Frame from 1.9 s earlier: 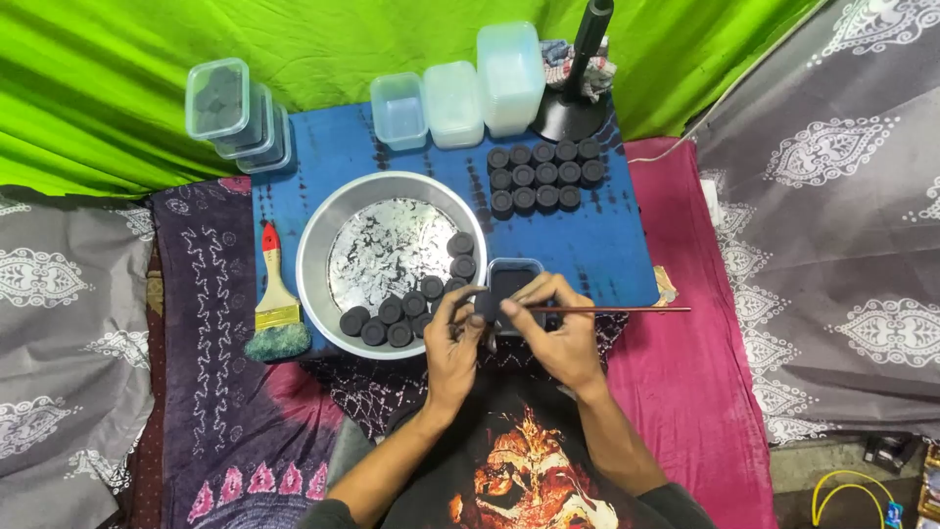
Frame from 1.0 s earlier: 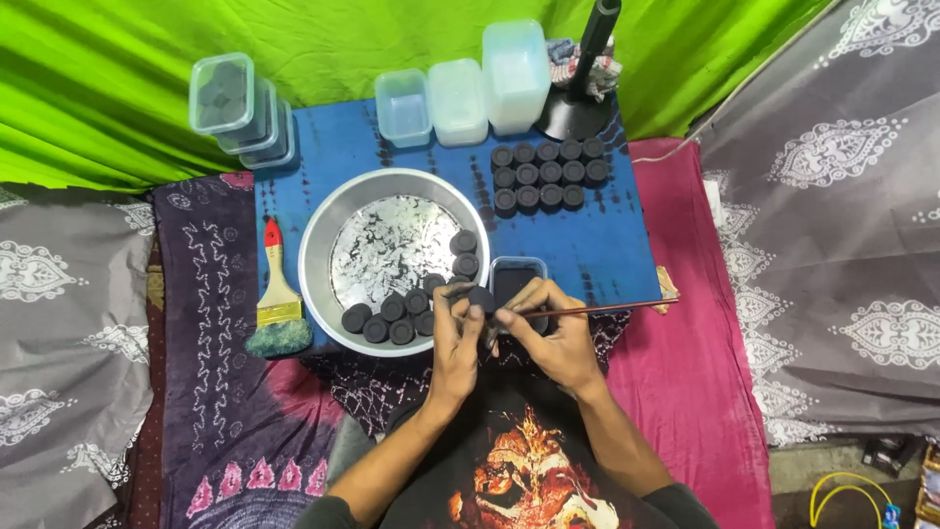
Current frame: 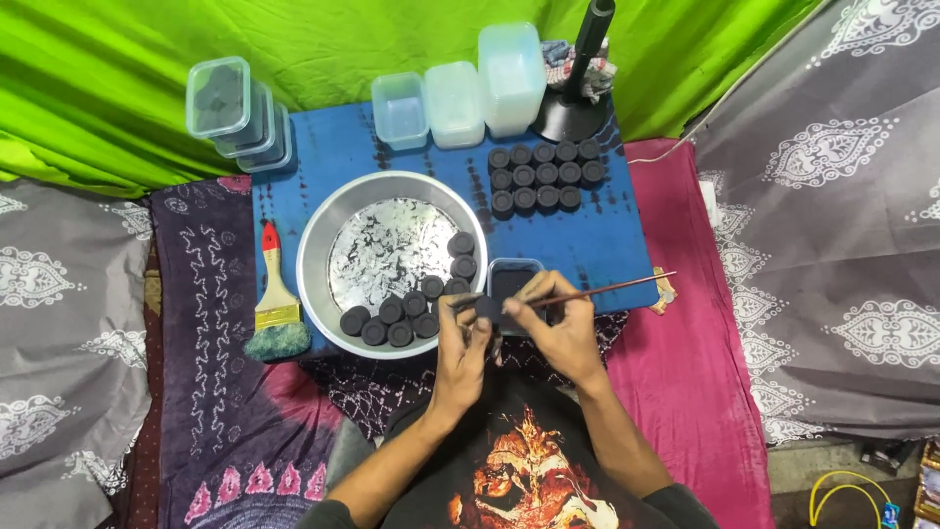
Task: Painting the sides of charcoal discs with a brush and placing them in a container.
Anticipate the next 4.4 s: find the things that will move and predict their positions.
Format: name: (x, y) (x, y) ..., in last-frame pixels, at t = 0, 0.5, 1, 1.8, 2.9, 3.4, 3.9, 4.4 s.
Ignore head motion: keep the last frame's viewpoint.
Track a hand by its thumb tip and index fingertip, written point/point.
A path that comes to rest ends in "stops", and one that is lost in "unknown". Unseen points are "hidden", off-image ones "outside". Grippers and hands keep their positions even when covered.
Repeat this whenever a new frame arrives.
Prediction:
left hand: (482, 317)/(481, 301) (484, 312)/(485, 298) (491, 321)/(494, 305) stops

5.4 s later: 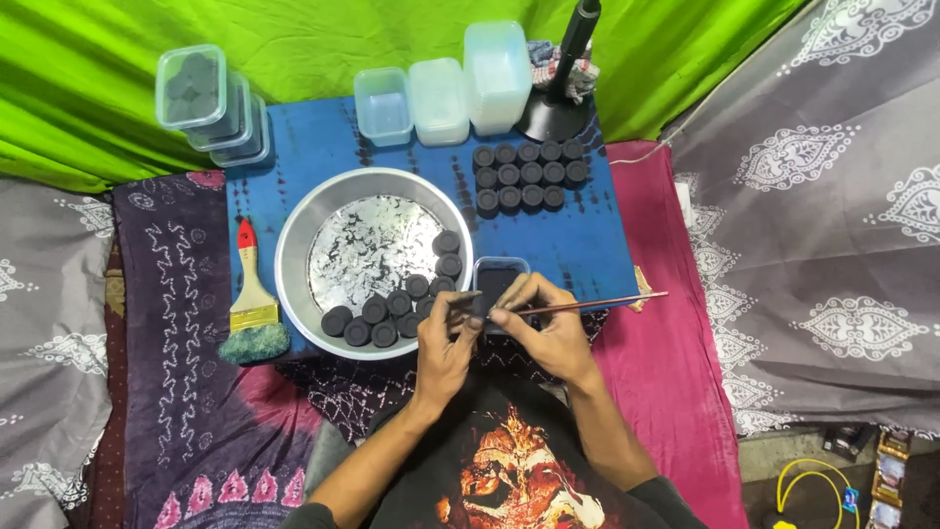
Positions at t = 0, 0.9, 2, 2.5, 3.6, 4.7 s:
thin red-handled paintbrush: (576, 306) (569, 305) (570, 288) (579, 294) (568, 286) (566, 285)
right hand: (487, 313)/(509, 313) (488, 309)/(510, 313) (495, 297)/(515, 303) (499, 296)/(518, 303) (495, 286)/(514, 293) (484, 293)/(505, 296)

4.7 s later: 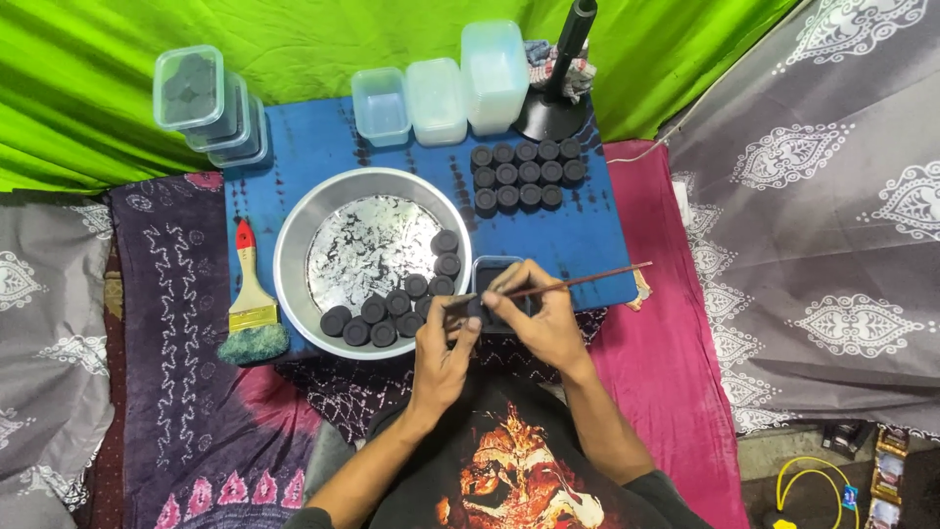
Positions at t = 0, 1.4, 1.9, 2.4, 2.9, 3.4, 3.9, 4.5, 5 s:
thin red-handled paintbrush: (564, 284) (571, 291) (566, 279) (576, 288) (585, 287) (589, 285) (591, 285) (549, 275) (531, 236)
black charcoal disc: (477, 310) (482, 311) (483, 312) (482, 309) (494, 315) (492, 308) (483, 292) (514, 273) (543, 273)
left hand: (474, 317)/(474, 308) (484, 319)/(474, 313) (482, 320)/(475, 308) (483, 319)/(481, 302) (494, 326)/(488, 309) (490, 314)/(481, 300) (475, 297)/(471, 288) (529, 289)/(509, 257) (547, 281)/(541, 253)
right hand: (482, 293)/(503, 295) (490, 293)/(508, 298) (492, 291)/(510, 294) (491, 306)/(511, 306) (502, 292)/(520, 295) (502, 286)/(519, 289) (511, 281)/(526, 288) (557, 309)/(554, 276) (544, 269)/(541, 257)

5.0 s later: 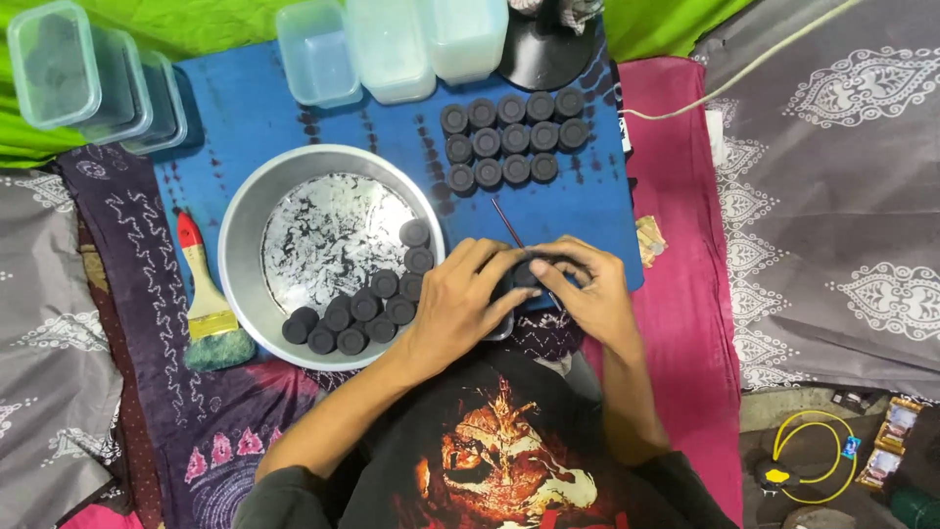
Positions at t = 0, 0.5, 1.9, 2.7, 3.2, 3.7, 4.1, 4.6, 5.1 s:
black charcoal disc: (527, 273) (555, 173) (560, 150) stops
black charcoal disc: hidden hidden hidden hidden hidden (333, 283) (359, 290) (371, 265) (376, 252)
black charcoal disc: (385, 284) (385, 284) hidden hidden (391, 256) (405, 244) (401, 254) (379, 254) (380, 245)
left hand: (531, 287)/(524, 254) (534, 254)/(530, 183) (498, 264)/(493, 211) (352, 308)/(332, 277) (371, 302)/(353, 280) (320, 297)/(296, 273) (341, 295)/(326, 279) (356, 279)/(341, 256) (377, 269)/(343, 227)
right hand: (529, 265)/(527, 249) (562, 178)/(573, 160) (513, 202)/(528, 186) (398, 281)/(394, 266) (395, 246)/(394, 238) (410, 233)/(410, 225) (405, 241)/(390, 219) (381, 246)/(373, 234) (384, 239)/(381, 226)

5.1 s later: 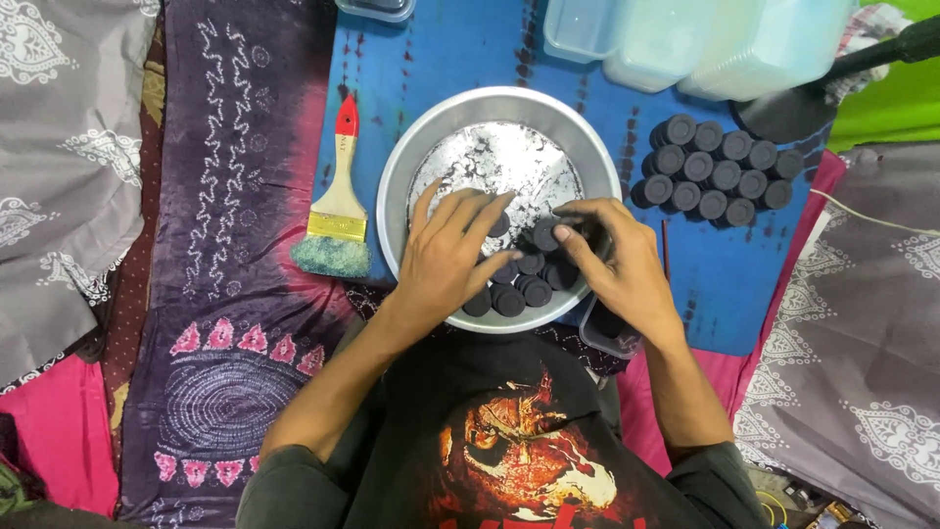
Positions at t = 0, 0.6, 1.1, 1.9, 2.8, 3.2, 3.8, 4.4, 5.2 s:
thin red-handled paintbrush: (665, 262) (665, 262) (665, 262) (665, 262) (665, 262) (682, 285) (748, 300) (754, 315) (757, 324)
black charcoal disc: hidden (478, 267) (468, 256) (489, 254) (650, 309) (641, 299) (630, 294) (634, 311) (634, 315)
black charcoal disc: (496, 223) (518, 247) (495, 220) stops
black charcoal disc: (548, 232) (562, 251) (528, 240) (526, 221) stops
left hand: (517, 250)/(513, 196) (524, 273)/(519, 232) (476, 272)/(467, 235) (501, 267)/(476, 245) (651, 331)/(653, 289) (639, 315)/(639, 281) (623, 310)/(630, 268) (630, 330)/(626, 287) (629, 332)/(632, 296)
right hand: (556, 229)/(556, 214) (550, 252)/(544, 242) (513, 265)/(514, 253) (546, 219)/(549, 204) (690, 291)/(706, 271) (681, 305)/(707, 268) (741, 294)/(691, 285) (686, 309)/(689, 306) (692, 312)/(708, 312)

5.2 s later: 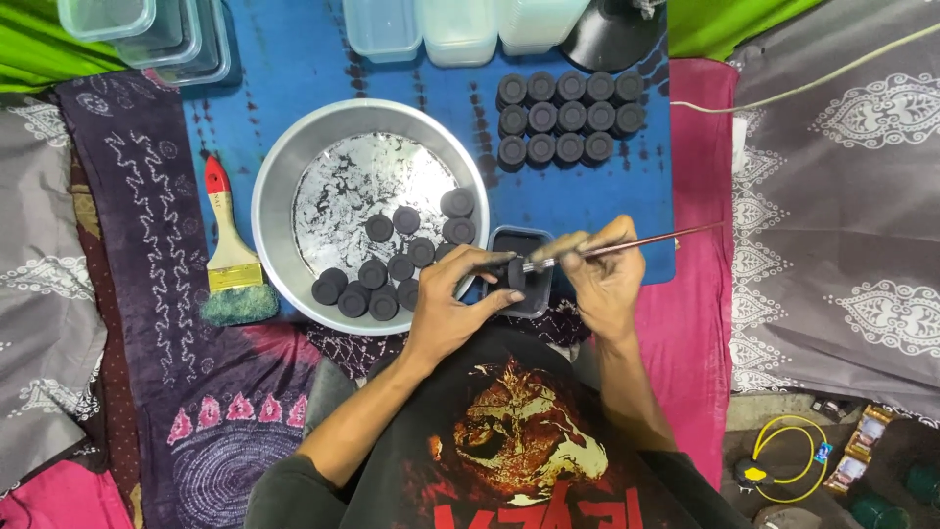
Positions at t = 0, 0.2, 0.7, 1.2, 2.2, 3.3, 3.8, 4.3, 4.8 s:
left hand: (521, 291)/(510, 256) (520, 291)/(509, 256) (516, 289)/(505, 253) (516, 290)/(504, 254) (514, 289)/(504, 263) (522, 297)/(508, 272) stops
right hand: (565, 253)/(586, 249) (564, 248)/(586, 244) (552, 271)/(578, 268) (552, 263)/(580, 263) (545, 254)/(575, 259) (562, 253)/(587, 255) (552, 257)/(580, 255) (553, 264)/(583, 264) (548, 264)/(573, 262)

